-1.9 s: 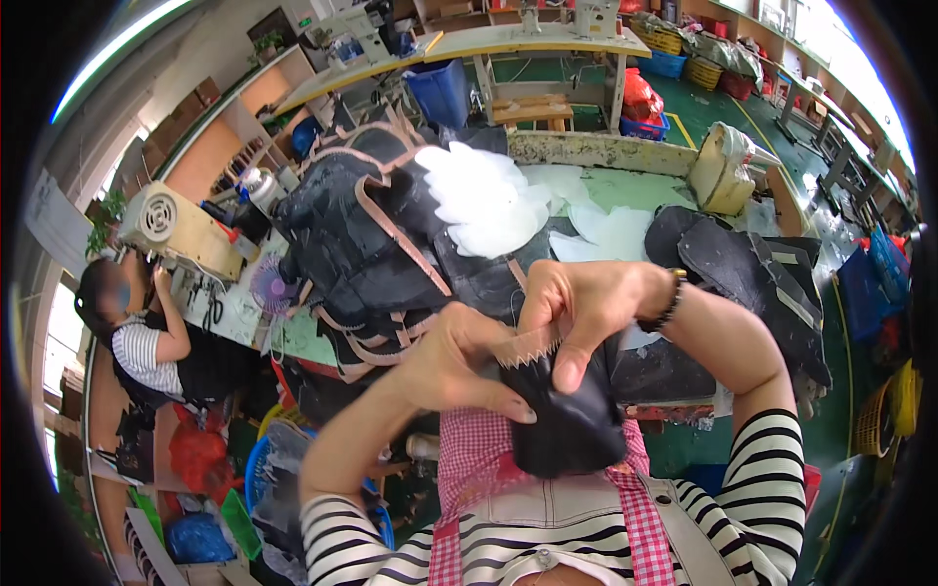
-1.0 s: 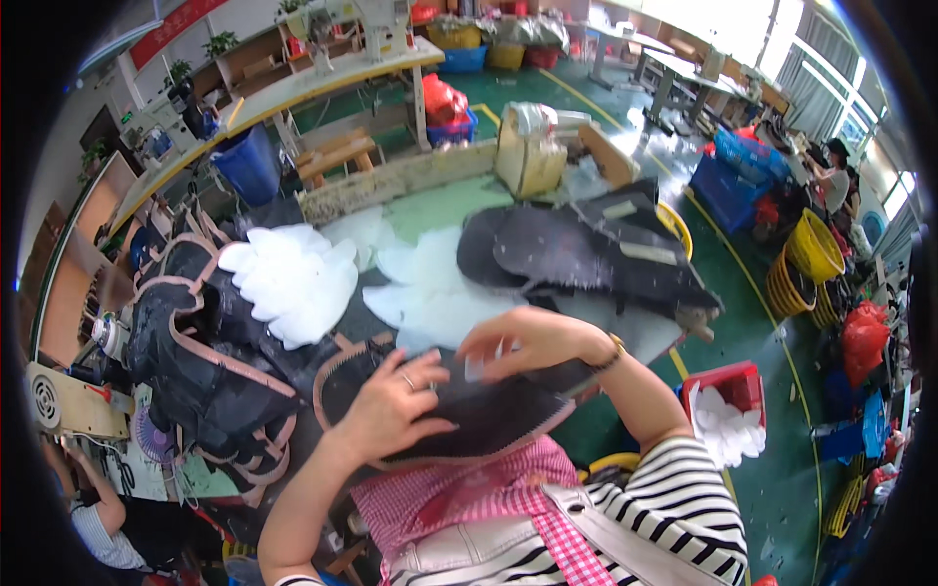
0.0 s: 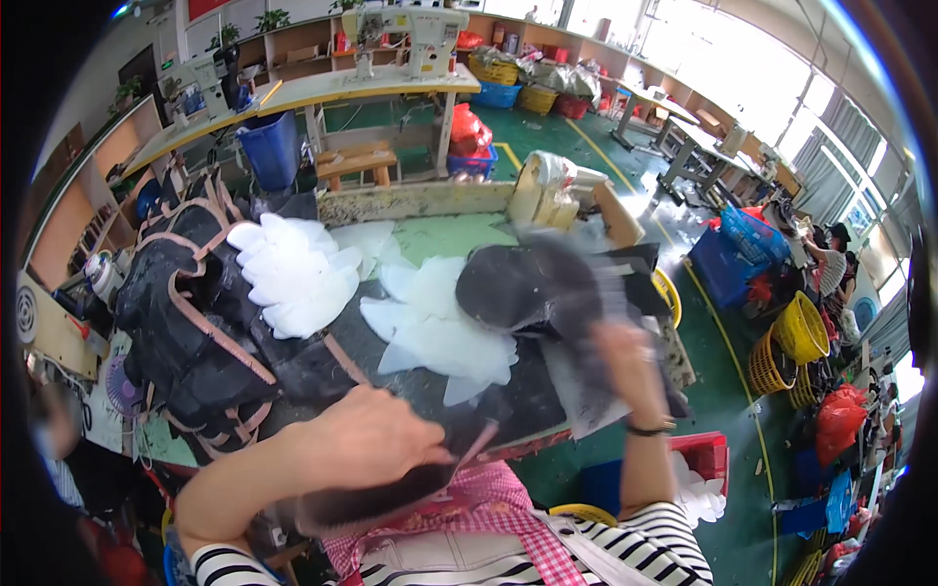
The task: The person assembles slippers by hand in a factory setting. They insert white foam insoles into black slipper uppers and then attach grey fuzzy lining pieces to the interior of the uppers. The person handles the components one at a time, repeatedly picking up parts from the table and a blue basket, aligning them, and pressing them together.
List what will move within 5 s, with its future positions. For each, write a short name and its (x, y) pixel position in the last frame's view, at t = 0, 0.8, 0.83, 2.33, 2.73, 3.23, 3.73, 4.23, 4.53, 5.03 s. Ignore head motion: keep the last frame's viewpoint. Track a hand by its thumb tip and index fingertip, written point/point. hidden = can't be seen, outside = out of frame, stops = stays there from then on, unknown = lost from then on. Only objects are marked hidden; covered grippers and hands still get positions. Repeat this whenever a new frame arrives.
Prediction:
black fur-lined slipper upper with tan trim: (388, 486) (428, 442) (430, 441) (422, 472) (401, 465) (429, 474) (412, 465) (395, 466) (393, 464) (395, 484)
dark grey lining piece: (572, 300) (551, 301) stops
left hand: (446, 463)/(408, 447) (446, 403)/(420, 403) (446, 402)/(421, 403) (405, 469)/(363, 447) (377, 451)/(337, 431) (402, 483)/(379, 438) (361, 432)/(345, 415) (340, 421)/(331, 402) (328, 412)/(319, 399) (341, 436)/(323, 426)
right hand: (601, 355)/(599, 328) (497, 393)/(516, 401) (496, 392)/(516, 400) (462, 436)/(454, 421) (440, 419)/(431, 403) (422, 468)/(412, 432) (438, 460)/(434, 416) (428, 447)/(420, 407) (422, 449)/(419, 408) (400, 458)/(413, 429)

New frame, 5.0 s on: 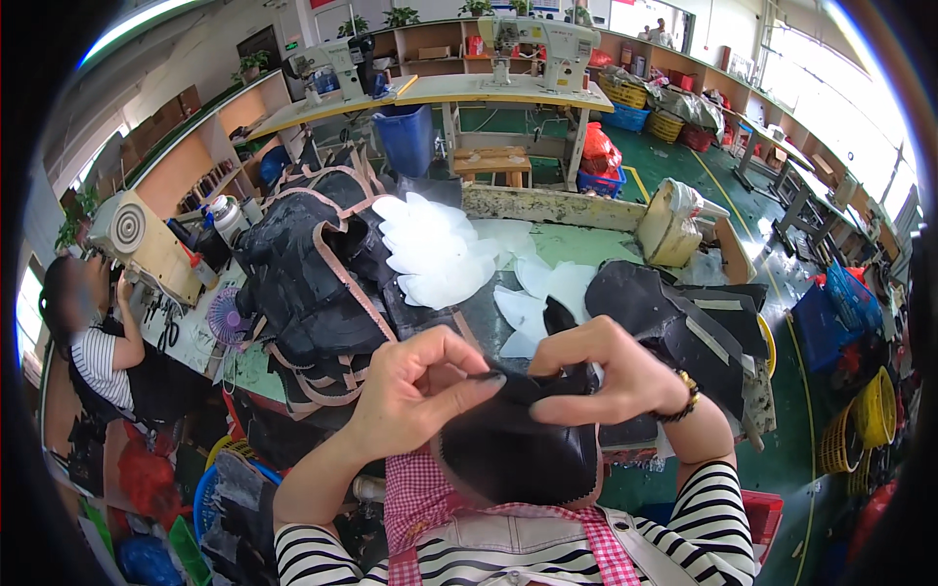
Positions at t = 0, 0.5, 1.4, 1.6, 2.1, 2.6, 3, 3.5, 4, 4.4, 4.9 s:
black fur-lined slipper upper with tan trim: (520, 437) (540, 445) (520, 357) (510, 354) (498, 370) (492, 366) (490, 365) (486, 375) stops
left hand: (486, 383)/(472, 371) (468, 403)/(474, 391) (462, 445)/(477, 431) (447, 420)/(455, 405) (436, 441)/(438, 424) (426, 439)/(434, 423) (433, 443)/(444, 426) (414, 432)/(426, 420) (442, 390)/(424, 396) (432, 398)/(418, 391) (423, 396)/(396, 368)
right hand: (533, 414)/(549, 392) (534, 436)/(577, 400) (527, 428)/(509, 389) (521, 426)/(506, 381) (525, 416)/(497, 403) (480, 437)/(478, 404) (498, 410)/(488, 391) (489, 432)/(472, 403) (490, 433)/(470, 411) stops

